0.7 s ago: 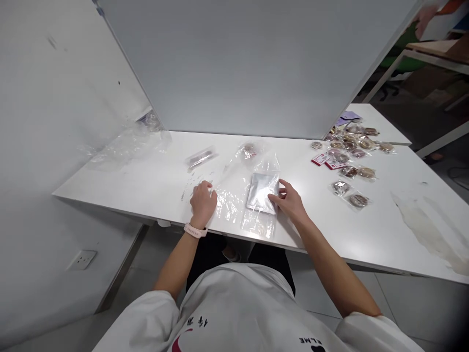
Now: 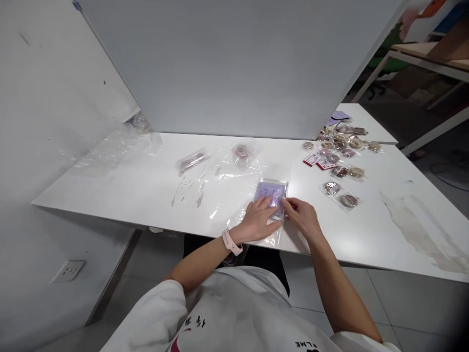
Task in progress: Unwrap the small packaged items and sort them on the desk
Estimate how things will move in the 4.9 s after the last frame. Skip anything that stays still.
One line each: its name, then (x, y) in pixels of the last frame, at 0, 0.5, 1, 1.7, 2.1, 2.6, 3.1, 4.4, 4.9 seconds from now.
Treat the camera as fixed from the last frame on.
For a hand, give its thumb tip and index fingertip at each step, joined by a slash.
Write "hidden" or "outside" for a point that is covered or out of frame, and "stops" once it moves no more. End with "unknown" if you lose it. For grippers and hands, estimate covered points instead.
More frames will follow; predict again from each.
purple and silver foil pouches: (270, 197) (273, 192) (278, 199) (285, 197) (285, 191) (344, 209) (333, 163) (338, 145) (338, 145)
large clear plastic bag: (249, 198) (255, 199) (269, 209) (267, 206) (267, 206) (263, 207) (271, 205) (241, 197) (164, 174)
left hand: (282, 222)/(282, 208) (271, 194)/(276, 189) (275, 207)/(276, 195) (280, 203)/(281, 192) (283, 212)/(288, 199) (263, 261)/(279, 229) (249, 243)/(270, 223) (232, 221)/(242, 222) unknown
right hand: (282, 198)/(280, 199) (285, 200)/(273, 198) (306, 208)/(304, 199) (290, 203)/(300, 191) (286, 201)/(285, 197) (357, 225)/(358, 209) (321, 165)/(348, 152) (290, 200)/(289, 190) (222, 203)/(222, 196)

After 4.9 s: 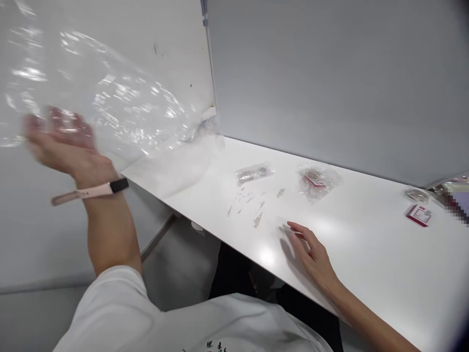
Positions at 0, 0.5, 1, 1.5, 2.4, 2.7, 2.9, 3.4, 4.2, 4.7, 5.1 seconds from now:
large clear plastic bag: (233, 181) (179, 145) stops
clear plastic wrapper bag: (254, 174) (254, 174) (254, 174) (294, 205) (320, 228) (329, 231) (332, 229) (330, 228) (314, 215) (304, 211) (305, 221)
small square reddish packet: hidden hidden hidden hidden hidden hidden hidden hidden (327, 246) (323, 253) (319, 259)
right hand: (292, 236)/(288, 225) (276, 231)/(272, 225) (274, 215)/(271, 215) (318, 228)/(313, 225) (331, 222)/(329, 210) (338, 223)/(337, 213) (350, 220)/(349, 209) (336, 223)/(348, 209) (340, 231)/(340, 216) (321, 237)/(322, 215) (330, 242)/(332, 220)

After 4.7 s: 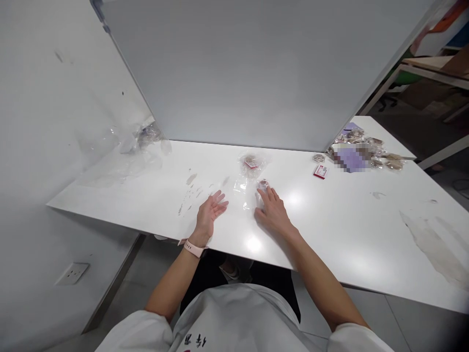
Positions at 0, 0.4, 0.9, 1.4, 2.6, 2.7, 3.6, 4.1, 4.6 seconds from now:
clear plastic wrapper bag: (242, 193) (244, 200) (236, 212) (252, 223) (254, 210) (255, 210) (259, 214) (275, 221) (265, 223)
small round reddish packet: (263, 185) (267, 188) (263, 192) (263, 201) (243, 184) stops
small square reddish packet: (264, 223) (261, 228) (258, 236) (259, 250) (267, 223) (268, 220) (276, 212) (269, 210) (267, 202)
left hand: (212, 195)/(220, 192) (212, 200)/(221, 197) (208, 208)/(202, 196) (263, 239)/(255, 200) (247, 233)/(257, 200) (247, 235)/(258, 200) (246, 233)/(263, 213) (247, 235)/(261, 221) (245, 244)/(258, 234)
right hand: (258, 209)/(257, 192) (264, 212)/(264, 193) (267, 194)/(263, 186) (266, 204)/(265, 191) (266, 232)/(261, 214) (270, 228)/(263, 211) (281, 214)/(271, 204) (335, 207)/(340, 190) (263, 200)/(258, 194)

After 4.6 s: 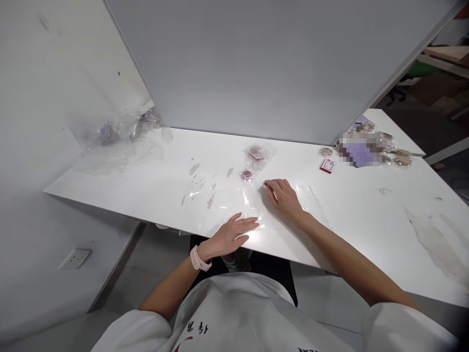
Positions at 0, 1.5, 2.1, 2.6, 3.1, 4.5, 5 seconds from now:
clear plastic wrapper bag: (271, 215) (276, 209) (243, 224) (181, 200) (144, 164) (145, 188) (145, 188)
small round reddish packet: (247, 175) (360, 168) (350, 169) hidden hidden hidden hidden
small square reddish packet: (273, 194) hidden (365, 179) hidden hidden hidden hidden
purple pouch in clear wrap: (107, 133) (107, 133) (107, 133) (107, 133) (107, 133) (70, 112) (180, 142)
silver pouch in clear wrap: (136, 128) (136, 128) (136, 128) (136, 128) (136, 128) (128, 121) (174, 134)
left hand: (249, 235)/(262, 225) (247, 234)/(259, 227) (246, 250)/(230, 204) (161, 195)/(157, 180) (153, 171)/(153, 173) (72, 123)/(61, 118) (171, 155)/(179, 143)
right hand: (267, 191)/(263, 186) (341, 160)/(348, 157) (237, 237)/(229, 216) (182, 220)/(177, 188) (137, 160)/(133, 155) (134, 124)/(136, 129) unknown

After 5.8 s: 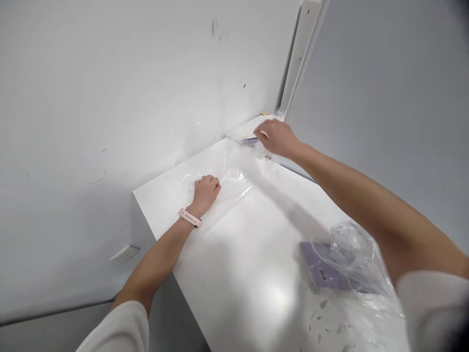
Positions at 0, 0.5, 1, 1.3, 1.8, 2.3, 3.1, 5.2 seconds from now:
large clear plastic bag: (213, 181) (206, 178) (208, 176) (208, 175) (210, 174) (204, 181) (219, 171) hidden
clear plastic wrapper bag: (224, 194) (220, 194) (229, 205) (234, 208) (231, 199) (223, 193) (236, 181) hidden
green and purple pouch in clear wrap: (251, 141) (253, 144) (255, 142) (293, 176) (286, 228) (279, 211) (354, 242) (408, 294)
left hand: (218, 186)/(219, 188) (206, 192)/(214, 178) (203, 187)/(211, 177) (203, 186)/(212, 182) (214, 185)/(217, 173) (265, 229)/(263, 201) (229, 196)/(223, 182) unknown
right hand: (257, 133)/(254, 138) (253, 148)/(257, 140) (259, 150)/(251, 138) (293, 187)/(277, 167) (310, 254)/(285, 225) (301, 231)/(286, 218) (424, 315)/(372, 277) (322, 284)/(310, 276)

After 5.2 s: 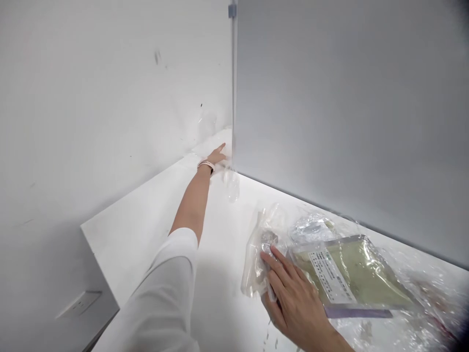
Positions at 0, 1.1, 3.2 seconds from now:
clear plastic outer bag: (262, 252) outside hidden
small dark brown packet: (268, 241) outside hidden
right hand: (273, 289)/(264, 283) outside unknown

